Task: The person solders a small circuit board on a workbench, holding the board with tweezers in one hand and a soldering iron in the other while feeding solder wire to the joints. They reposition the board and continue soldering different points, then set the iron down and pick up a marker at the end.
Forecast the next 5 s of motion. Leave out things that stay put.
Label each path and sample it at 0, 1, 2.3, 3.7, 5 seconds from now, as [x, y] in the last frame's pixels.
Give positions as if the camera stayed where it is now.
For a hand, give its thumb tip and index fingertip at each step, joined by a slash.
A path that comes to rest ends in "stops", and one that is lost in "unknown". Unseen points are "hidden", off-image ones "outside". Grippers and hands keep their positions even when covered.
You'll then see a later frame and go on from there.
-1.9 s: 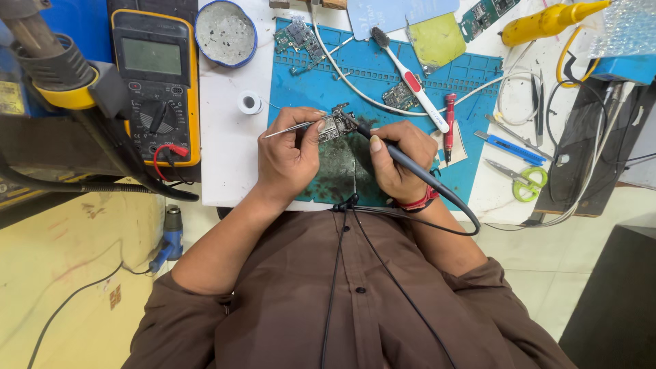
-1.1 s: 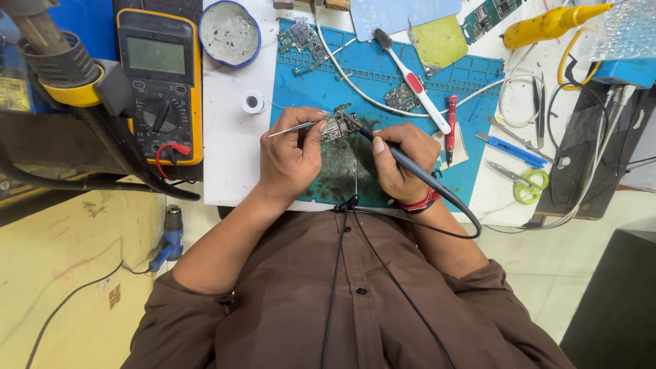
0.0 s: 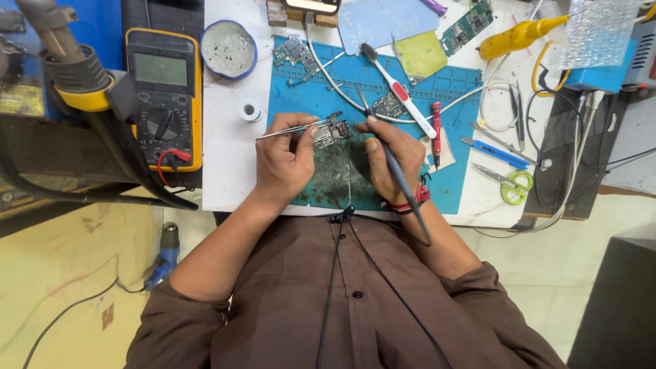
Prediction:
metal tweezers: [291, 129] [198, 64] [291, 136] [292, 142] [293, 142]
soldering iron: [390, 159] [379, 131] [392, 166] [393, 173] [391, 174]
left hand: [314, 126]/[310, 122] [226, 46]/[221, 46] [318, 129]/[314, 125] stops
right hand: [369, 138]/[371, 120] [353, 125]/[371, 97] [362, 147]/[365, 141] [363, 152]/[367, 146] [362, 153]/[364, 148]

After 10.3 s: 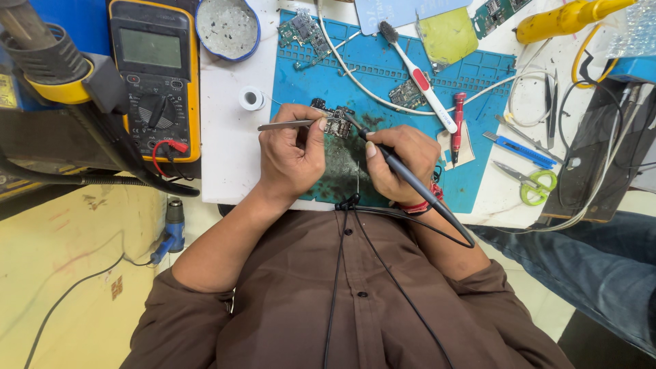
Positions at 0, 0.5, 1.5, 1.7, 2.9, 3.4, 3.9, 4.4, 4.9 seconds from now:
metal tweezers: [293, 124] [293, 124] [293, 125] [293, 125] [293, 126] [295, 125] [294, 123] [294, 108] [295, 98]
soldering iron: [397, 166] [397, 165] [397, 166] [397, 167] [397, 168] [399, 168] [397, 166] [375, 153] [369, 148]
small black circuit board: [334, 122] [334, 122] [334, 122] [334, 122] [334, 123] [336, 122] [335, 121] [337, 111] [333, 104]
left hand: [323, 119]/[319, 117] [323, 119]/[319, 117] [322, 119]/[319, 117] [322, 118]/[318, 116] [322, 120]/[320, 117] [323, 118]/[319, 116] [323, 117]/[319, 115] [323, 103]/[319, 102] [322, 96]/[318, 93]
right hand: [372, 143]/[373, 135] [370, 143]/[373, 135] [369, 144]/[370, 135] [370, 144]/[370, 134] [368, 142]/[372, 137] [373, 142]/[377, 139] [371, 141]/[376, 137] [353, 126]/[355, 105] [349, 126]/[352, 106]

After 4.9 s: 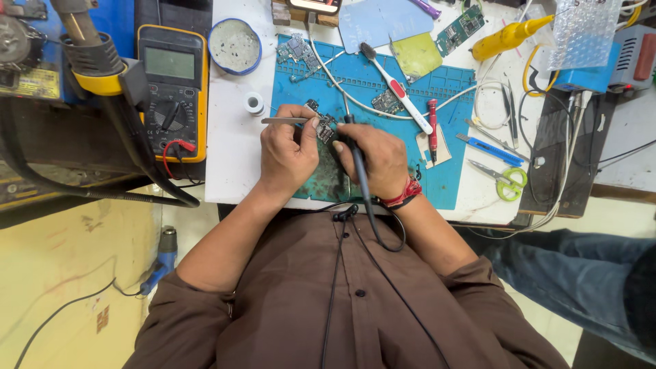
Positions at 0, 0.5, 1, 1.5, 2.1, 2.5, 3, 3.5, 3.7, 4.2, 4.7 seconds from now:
metal tweezers: [290, 121] [287, 129] [291, 139] stops
soldering iron: [359, 164] [397, 160] [393, 177] [391, 176] [391, 179] stops
small black circuit board: [324, 125] [323, 132] [323, 139] stops
left hand: [314, 118]/[311, 116] [313, 125]/[307, 121] [317, 134]/[312, 132] stops
right hand: [340, 145]/[341, 126] [369, 140]/[370, 131] [363, 156]/[368, 154] [362, 157]/[367, 154] stops

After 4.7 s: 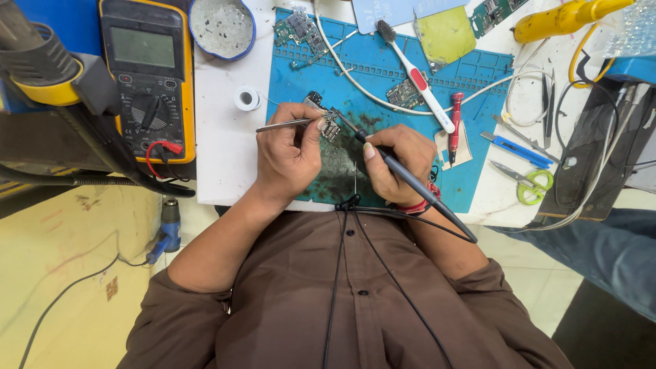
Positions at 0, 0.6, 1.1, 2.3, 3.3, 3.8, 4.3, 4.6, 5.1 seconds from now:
metal tweezers: [291, 124] [277, 117] [277, 113] [207, 102] [191, 52] [192, 52] [188, 53] [182, 68] [287, 116]
soldering iron: [397, 168] [374, 150] [370, 142] [371, 150] [374, 149] [375, 149] [375, 150] [392, 151] [413, 152]
left hand: [321, 118]/[315, 115] [310, 110]/[301, 101] [306, 108]/[298, 98] [236, 83]/[224, 76] [217, 36]/[214, 34] [217, 34]/[212, 32] [214, 34]/[211, 32] [216, 46]/[207, 42] [315, 109]/[310, 104]
right hand: [368, 145]/[373, 142] [344, 138]/[360, 113] [355, 122]/[366, 104] [350, 128]/[356, 106] [351, 128]/[358, 107] [351, 129]/[358, 108] [351, 129]/[358, 108] [368, 127]/[377, 97] [386, 128]/[388, 119]

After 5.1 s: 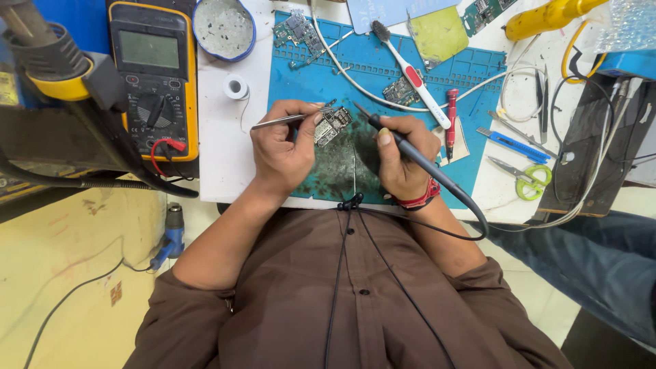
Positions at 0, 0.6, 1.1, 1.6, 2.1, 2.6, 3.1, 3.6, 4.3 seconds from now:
soldering iron: [412, 153] [396, 160] [394, 158] [391, 159] stops
right hand: [385, 130]/[387, 121] [366, 141]/[369, 133] stops

